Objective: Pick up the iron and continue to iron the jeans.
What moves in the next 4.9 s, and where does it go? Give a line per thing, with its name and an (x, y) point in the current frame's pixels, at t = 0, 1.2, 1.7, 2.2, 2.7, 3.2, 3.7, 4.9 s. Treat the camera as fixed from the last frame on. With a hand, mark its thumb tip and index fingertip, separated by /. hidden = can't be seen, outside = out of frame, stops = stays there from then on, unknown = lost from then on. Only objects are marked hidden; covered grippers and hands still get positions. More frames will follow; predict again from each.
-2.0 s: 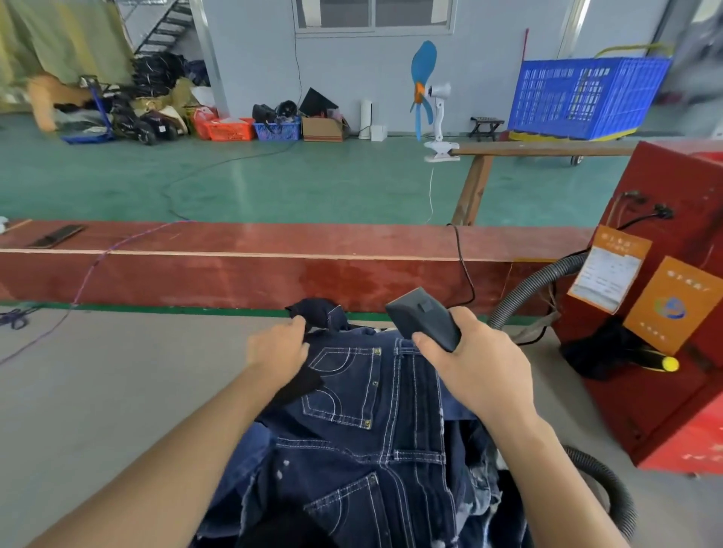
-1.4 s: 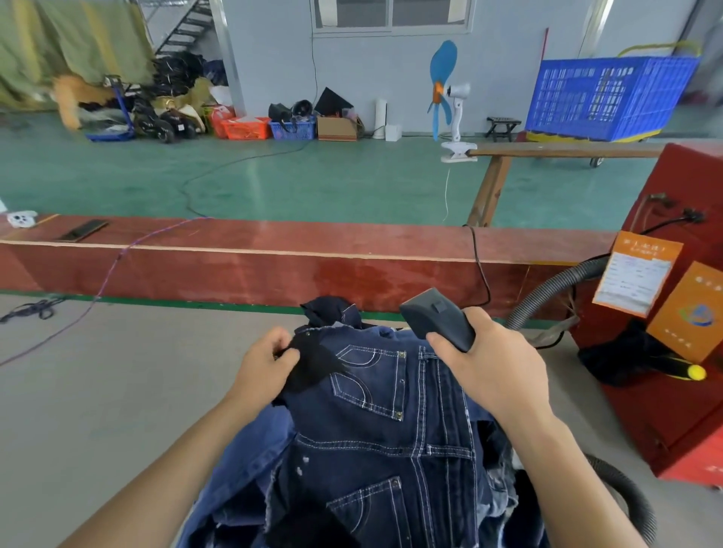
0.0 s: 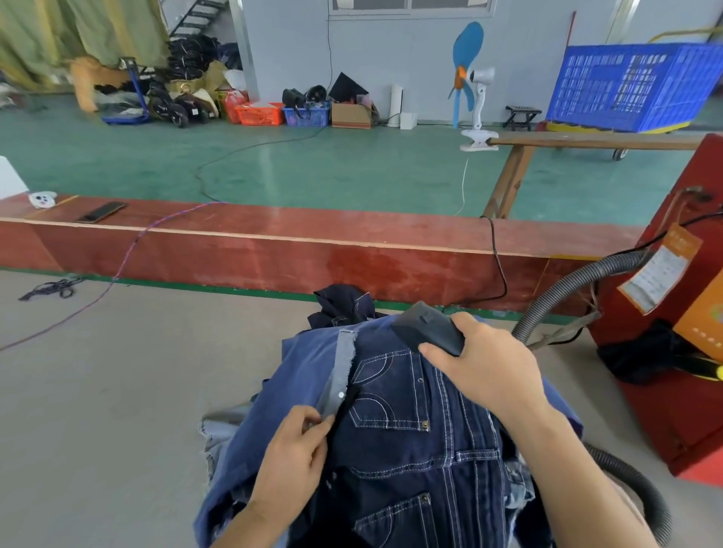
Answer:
dark handheld iron with hose: (429, 330) (499, 297) (548, 286) (671, 267) (435, 324) (421, 369) (377, 384) (367, 393)
dark denim shorts with white stitching: (412, 452) (415, 447) (443, 455) (503, 288) (461, 368) (443, 367) stops
left hand: (322, 441)/(328, 432) (373, 373)/(342, 351) (415, 382)/(399, 390) (408, 256)/(399, 254) (389, 367)/(341, 361) (374, 387)/(325, 368) (402, 416)/(317, 386) (398, 417)/(308, 390)
right hand: (423, 337)/(448, 330) (491, 302)/(512, 319) (539, 290)/(561, 312) (651, 264)/(673, 300) (425, 335)/(450, 337) (414, 377)/(440, 375) (369, 390)/(396, 379) (360, 396)/(363, 343)

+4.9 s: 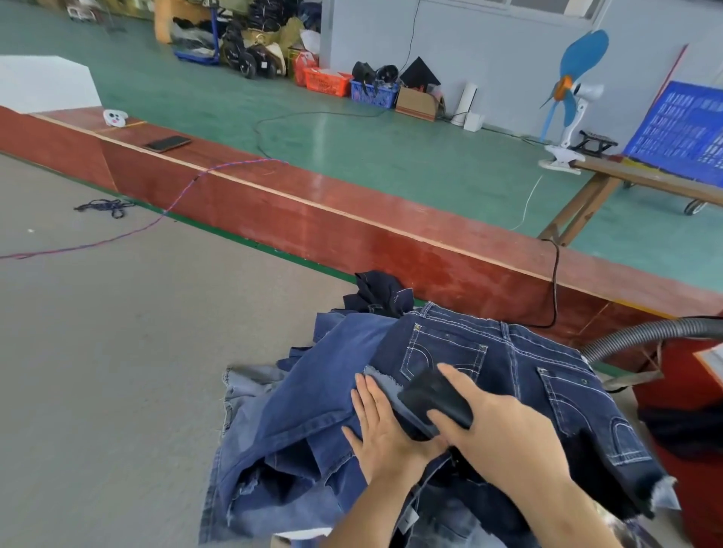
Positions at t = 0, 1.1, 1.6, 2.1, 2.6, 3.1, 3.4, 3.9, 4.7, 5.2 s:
dark handheld iron with hose: (436, 398) (398, 381) (400, 383) (399, 368) (369, 349) (375, 347) (437, 371) (417, 397) (415, 328) (433, 398)
left hand: (448, 428)/(359, 375) (426, 420)/(356, 382) (435, 427)/(360, 380) (446, 431)/(362, 383) (402, 412)/(351, 383) (432, 422)/(362, 385) (458, 433)/(359, 379) (445, 428)/(353, 386) (458, 437)/(368, 375) (453, 433)/(358, 385)
right hand: (429, 399)/(439, 345) (394, 374)/(398, 334) (399, 375)/(402, 337) (400, 363)/(401, 322) (369, 349)/(375, 312) (378, 349)/(379, 308) (437, 375)/(432, 330) (421, 396)/(414, 355) (414, 334)/(420, 294) (438, 400)/(429, 358)

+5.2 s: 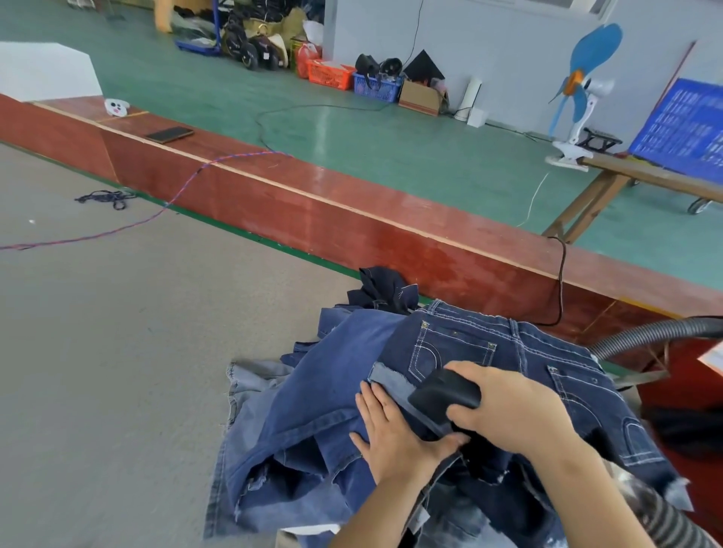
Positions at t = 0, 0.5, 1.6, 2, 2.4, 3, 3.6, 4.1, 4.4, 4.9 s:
dark handheld iron with hose: (445, 395) (401, 357) (427, 389) (493, 362) (437, 401) (458, 412) (440, 317) (609, 324) (634, 322) (631, 330)
dark denim shorts with white stitching: (522, 384) (522, 384) (522, 384) (522, 384) (522, 384) (522, 384) (522, 384) (513, 397) (517, 401) (525, 398)
left hand: (463, 431)/(366, 382) (450, 418)/(364, 379) (464, 447)/(377, 376) (472, 450)/(379, 377) (469, 448)/(380, 376) (470, 447)/(380, 376) (471, 442)/(375, 377) (429, 388)/(419, 394) (452, 412)/(443, 427) (421, 343)/(427, 331)
right hand: (451, 398)/(440, 355) (401, 357)/(409, 318) (429, 388)/(433, 344) (491, 369)/(500, 323) (439, 402)/(436, 360) (458, 411)/(454, 362) (439, 324)/(450, 283) (604, 328)/(629, 292) (633, 326)/(659, 291) (629, 334)/(654, 299)

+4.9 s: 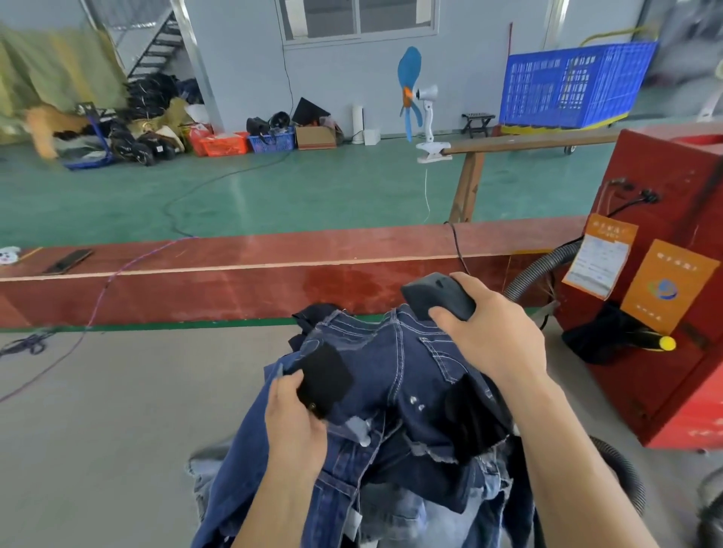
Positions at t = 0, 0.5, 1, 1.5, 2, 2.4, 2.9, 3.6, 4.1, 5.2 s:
dark handheld iron with hose: (439, 298) (404, 322) (405, 339) (435, 331) (395, 373) (397, 414) (379, 422) (363, 412) (391, 432) (358, 415)
dark denim shorts with white stitching: (393, 384) (381, 397) (387, 391) (404, 378) (397, 377) stops
left hand: (305, 373)/(311, 360) (306, 418)/(296, 396) (425, 434)/(393, 374) (438, 394)/(402, 360) (360, 404)/(325, 382) (380, 434)/(316, 402) (385, 441)/(317, 403) (384, 439)/(317, 404) (386, 442)/(318, 403) (381, 438)/(317, 403)
right hand: (435, 304)/(448, 268) (399, 327)/(409, 290) (400, 346)/(405, 306) (430, 338)/(435, 304) (389, 379)/(391, 336) (392, 420)/(389, 378) (373, 427)/(372, 382) (360, 415)/(362, 369) (381, 439)/(381, 391) (354, 417)/(358, 371)

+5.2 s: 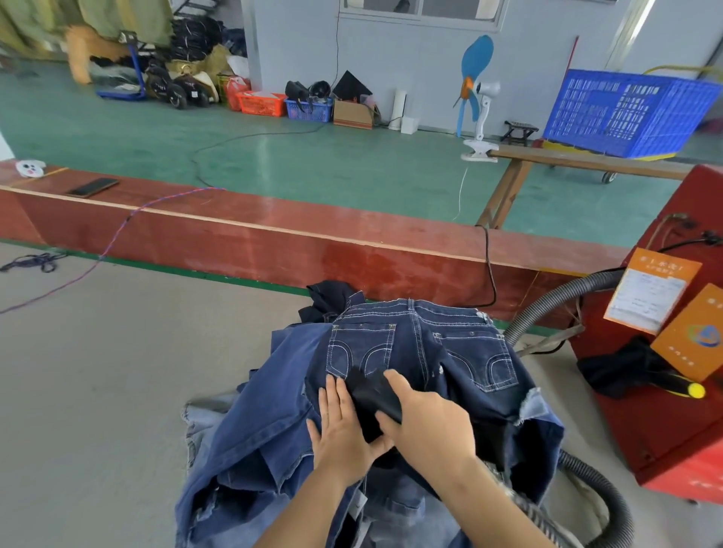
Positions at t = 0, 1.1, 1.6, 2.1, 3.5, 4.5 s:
dark handheld iron with hose: (381, 397) (395, 390) (368, 380) (476, 330) (371, 347) (362, 377)
left hand: (393, 424)/(333, 376) (398, 428)/(333, 376) (396, 427)/(332, 376) (351, 386)/(346, 389) (400, 425)/(332, 377) (397, 425)/(332, 377)
right hand: (377, 398)/(386, 353) (390, 394)/(397, 347) (363, 384)/(375, 340) (465, 333)/(481, 308) (366, 356)/(376, 314) (357, 376)/(366, 338)

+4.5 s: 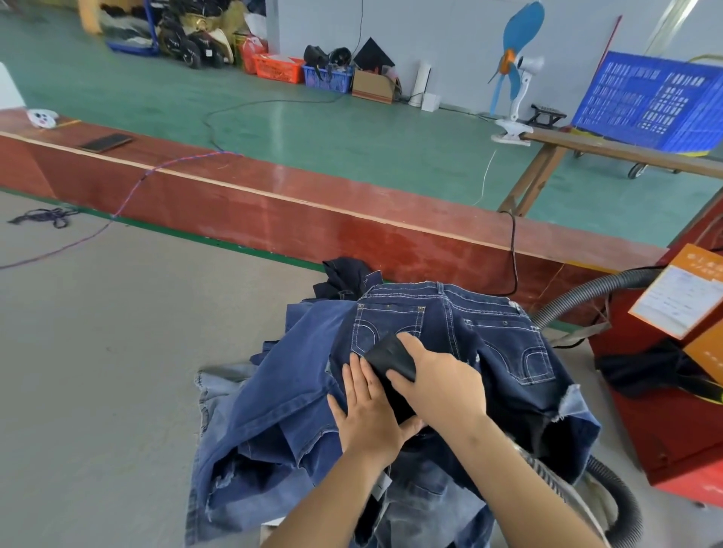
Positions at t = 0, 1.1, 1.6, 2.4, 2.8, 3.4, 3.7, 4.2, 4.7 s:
dark handheld iron with hose: (393, 359) (395, 366) (440, 397) (429, 322) (439, 404) (490, 302) (587, 282) (669, 288) (709, 288)
dark denim shorts with white stitching: (452, 353) (452, 353) (452, 353) (452, 353) (452, 353) (440, 352) (466, 346) (280, 133) (513, 278)
left hand: (422, 410)/(357, 357) (420, 415)/(357, 359) (422, 408)/(357, 356) (428, 422)/(356, 358) (434, 428)/(357, 358) (360, 362)/(325, 378) (369, 335)/(359, 322) outside (472, 95)/(499, 96)
right hand: (389, 358)/(398, 319) (392, 367)/(403, 326) (435, 399)/(438, 357) (423, 327)/(439, 287) (431, 407)/(437, 362) (480, 307)/(499, 274) (579, 286)/(603, 262) (663, 288)/(691, 275) (703, 284)/outside

